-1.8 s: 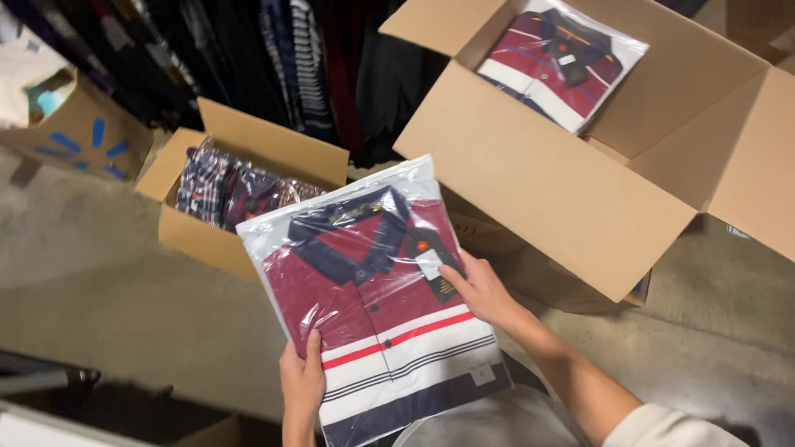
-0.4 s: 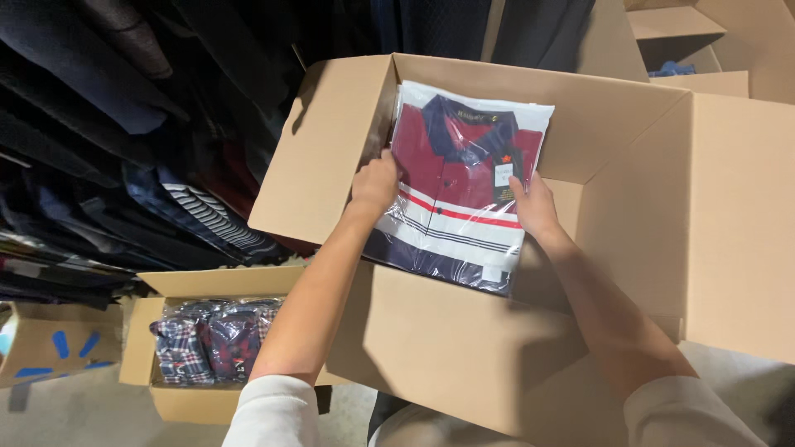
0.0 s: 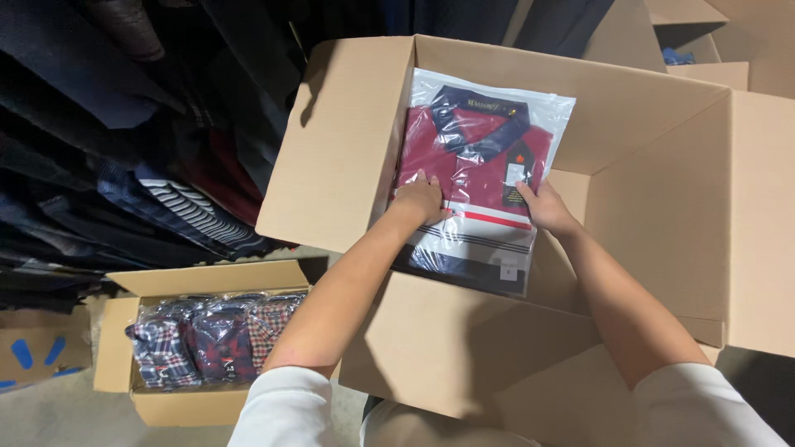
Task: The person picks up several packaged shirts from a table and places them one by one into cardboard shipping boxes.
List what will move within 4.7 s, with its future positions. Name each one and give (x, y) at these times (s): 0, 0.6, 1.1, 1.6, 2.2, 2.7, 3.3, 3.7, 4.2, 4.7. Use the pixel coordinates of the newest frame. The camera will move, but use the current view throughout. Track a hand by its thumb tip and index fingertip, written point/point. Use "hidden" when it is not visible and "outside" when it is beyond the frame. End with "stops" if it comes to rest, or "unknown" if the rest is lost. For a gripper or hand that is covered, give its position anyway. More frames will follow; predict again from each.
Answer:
bagged maroon polo with white band and red stripe: (477, 186) (471, 176) (554, 229) hidden hidden hidden hidden hidden hidden hidden
left hand: (449, 216)/(433, 180) (485, 230)/(486, 199) outside outside outside outside outside outside outside outside
right hand: (512, 177)/(527, 176) (539, 211)/(562, 206) outside outside outside outside outside outside outside outside

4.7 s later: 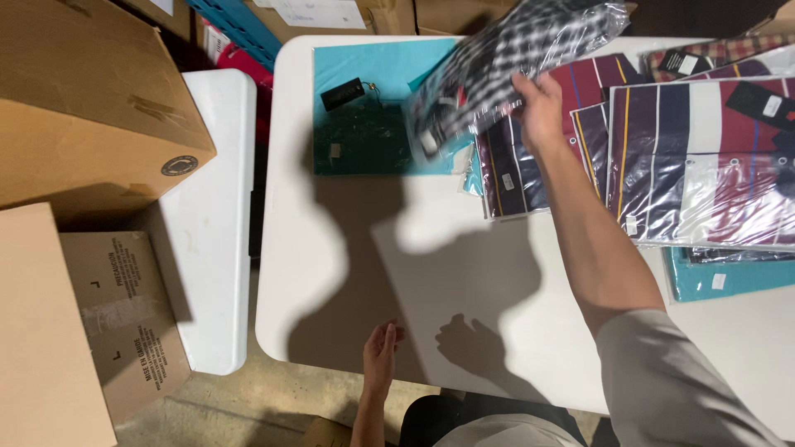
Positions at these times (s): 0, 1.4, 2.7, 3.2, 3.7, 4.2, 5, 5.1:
bagged black and white plaid shirt: (513, 71) (494, 438) outside outside outside outside outside outside
left hand: (391, 328)/(399, 321) (461, 410)/(420, 347) outside outside outside outside outside outside
right hand: (513, 74)/(530, 91) (537, 419)/(545, 408) outside outside outside outside outside outside

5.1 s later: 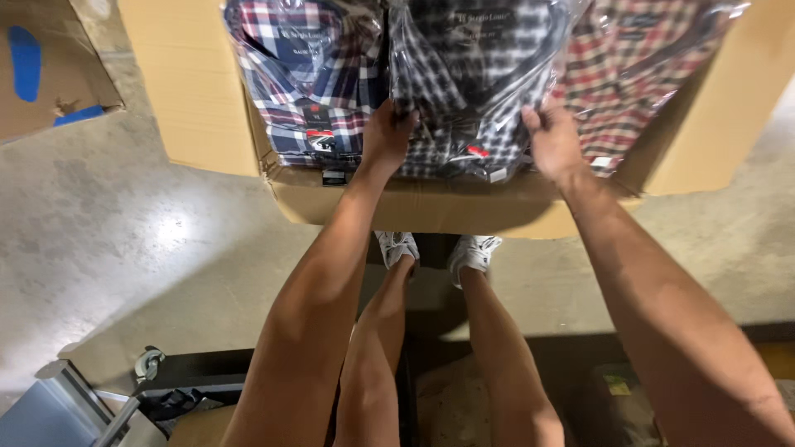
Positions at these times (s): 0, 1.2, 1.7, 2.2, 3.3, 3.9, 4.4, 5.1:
bagged black and white plaid shirt: (470, 84) (438, 80) stops
left hand: (412, 109)/(408, 118) (379, 289)/(389, 259) outside/(740, 445) outside outside outside outside outside
right hand: (525, 106)/(520, 113) (549, 348)/(524, 330) outside outside outside outside outside outside

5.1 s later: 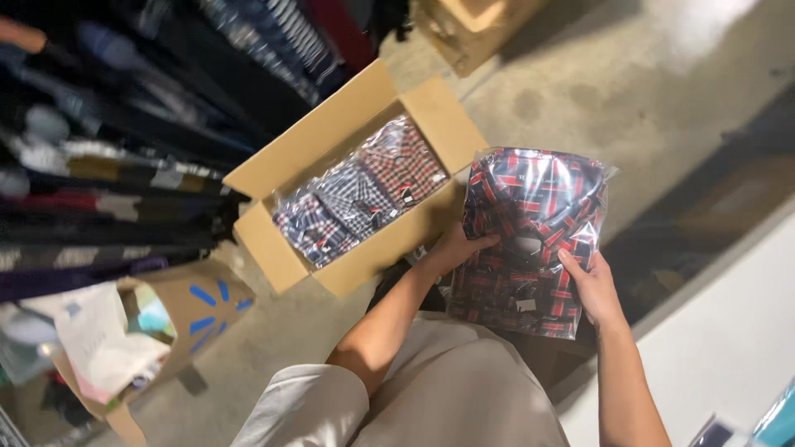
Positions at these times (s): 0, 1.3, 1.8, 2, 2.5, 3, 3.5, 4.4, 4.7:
bagged red and navy plaid shirt: (528, 242) (400, 153) stops
left hand: (498, 231)/(476, 227) (397, 173)/(383, 179) (393, 185)/(385, 188) (388, 189)/(385, 190) (423, 179)/(429, 179) (533, 215)/(536, 216) (607, 263)/(604, 262) (684, 310)/(677, 308) outside
right hand: (557, 249)/(563, 245) (418, 156)/(424, 150) (432, 174)/(437, 169) (444, 194)/(443, 195) (497, 222)/(489, 230) (610, 329)/(603, 323) outside outside outside

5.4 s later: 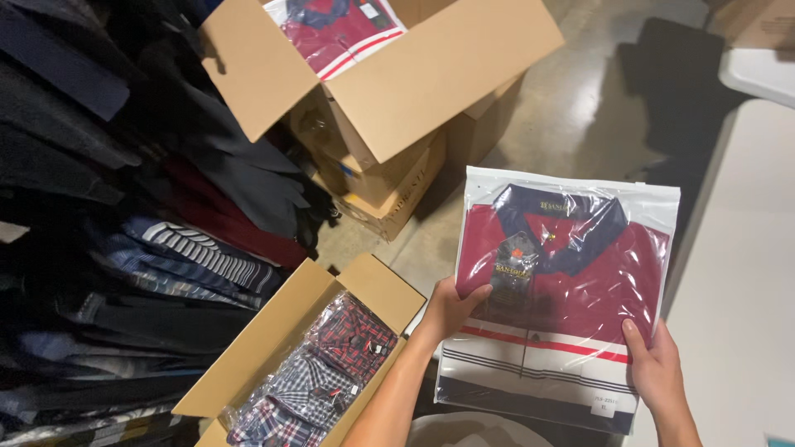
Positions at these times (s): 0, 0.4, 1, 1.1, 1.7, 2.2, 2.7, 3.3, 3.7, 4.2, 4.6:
bagged maroon polo with white band and red stripe: (556, 298) (569, 190) (540, 16) outside outside (350, 31) (348, 19) outside hidden hidden hidden
left hand: (488, 289)/(472, 301) (502, 192)/(480, 206) (485, 44)/(467, 49) (456, 29)/(438, 36) (312, 2)/outside (349, 72)/(322, 37) (362, 68)/(327, 35) (587, 5)/outside (745, 148)/(735, 147) (792, 207)/(778, 207) outside
right hand: (629, 322)/(627, 308) (631, 205)/(628, 198) (598, 23)/(587, 33) outside/(551, 14) outside (383, 33)/(384, 35) (379, 33)/(398, 35) (622, 9)/(605, 22) (733, 278)/(709, 284) (766, 308)/(754, 319) outside

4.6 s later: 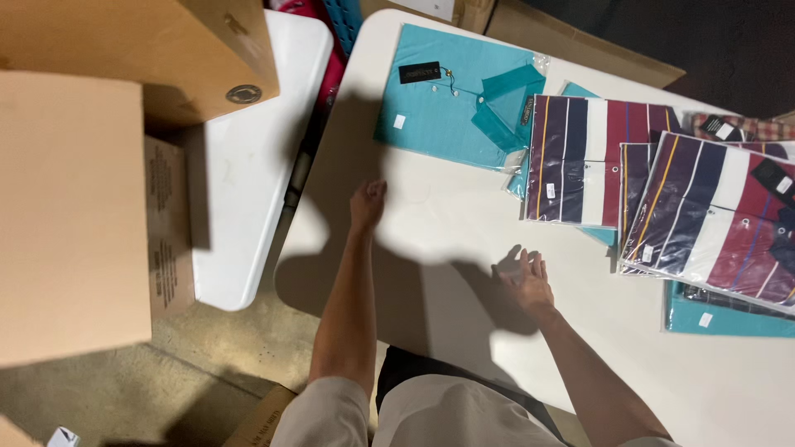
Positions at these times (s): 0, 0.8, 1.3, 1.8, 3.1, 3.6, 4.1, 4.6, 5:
bagged teal polo shirt: (460, 97) (439, 126) (443, 214) (469, 287) outside outside outside outside (19, 241)
left hand: (384, 183)/(378, 184) (401, 177)/(393, 189) (440, 284)/(438, 306) (395, 285)/(376, 266) outside outside outside outside outside
right hand: (503, 273)/(523, 251) (483, 246)/(515, 239) (472, 215)/(481, 212) (518, 290)/(521, 294) outside outside outside outside (32, 243)/(83, 229)

